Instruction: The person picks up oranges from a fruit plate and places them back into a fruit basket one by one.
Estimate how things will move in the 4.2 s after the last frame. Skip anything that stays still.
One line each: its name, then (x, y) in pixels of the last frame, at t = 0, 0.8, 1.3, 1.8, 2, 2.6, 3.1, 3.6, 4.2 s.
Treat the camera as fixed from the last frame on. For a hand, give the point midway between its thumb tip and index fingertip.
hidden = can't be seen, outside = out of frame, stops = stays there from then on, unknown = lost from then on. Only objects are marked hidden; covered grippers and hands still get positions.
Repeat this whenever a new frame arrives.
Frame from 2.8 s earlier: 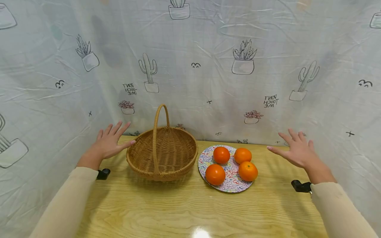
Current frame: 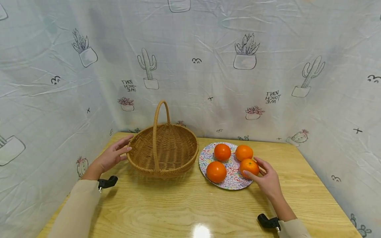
orange: (249, 169) (249, 169) (248, 169) (248, 168) (246, 165) (236, 157) (222, 151) (206, 144) (191, 137)
right hand: (249, 165) (248, 166) (248, 166) (246, 166) (244, 164) (234, 155) (220, 148) (204, 141) (188, 135)

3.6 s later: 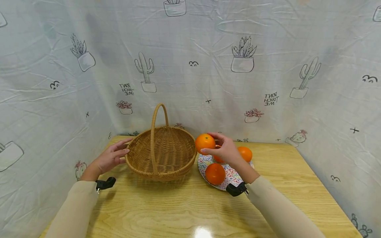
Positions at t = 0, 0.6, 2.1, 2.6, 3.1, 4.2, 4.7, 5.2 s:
orange: (205, 144) (191, 136) (174, 142) (175, 149) (162, 162) stops
right hand: (202, 142) (186, 136) (170, 139) (171, 146) (172, 147) (185, 127) (204, 137) (213, 156)

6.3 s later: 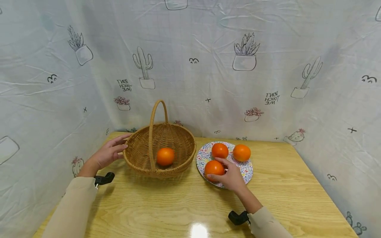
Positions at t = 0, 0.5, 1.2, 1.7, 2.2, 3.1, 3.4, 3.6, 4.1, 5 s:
dark orange: (214, 171) (215, 172) (216, 172) (216, 172) (215, 173) (215, 174) (212, 173) (212, 169) (206, 157) (193, 143)
right hand: (210, 168) (211, 169) (212, 170) (212, 170) (211, 170) (211, 171) (208, 170) (207, 166) (202, 152) (185, 136)

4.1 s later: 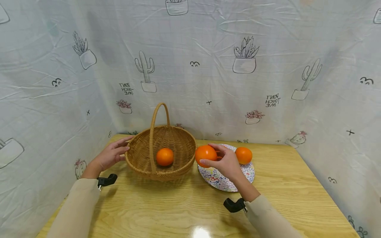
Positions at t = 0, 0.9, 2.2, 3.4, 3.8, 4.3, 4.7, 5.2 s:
dark orange: (205, 157) (193, 142) (175, 135) (172, 146) (170, 157) stops
right hand: (203, 153) (186, 137) (169, 132) (170, 142) (169, 143) (171, 135) (179, 134) (192, 136)

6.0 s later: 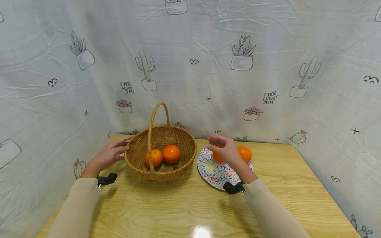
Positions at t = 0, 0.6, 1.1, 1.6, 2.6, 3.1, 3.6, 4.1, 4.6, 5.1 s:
right hand: (206, 143) (220, 145) (232, 147) (242, 147) (239, 152) stops

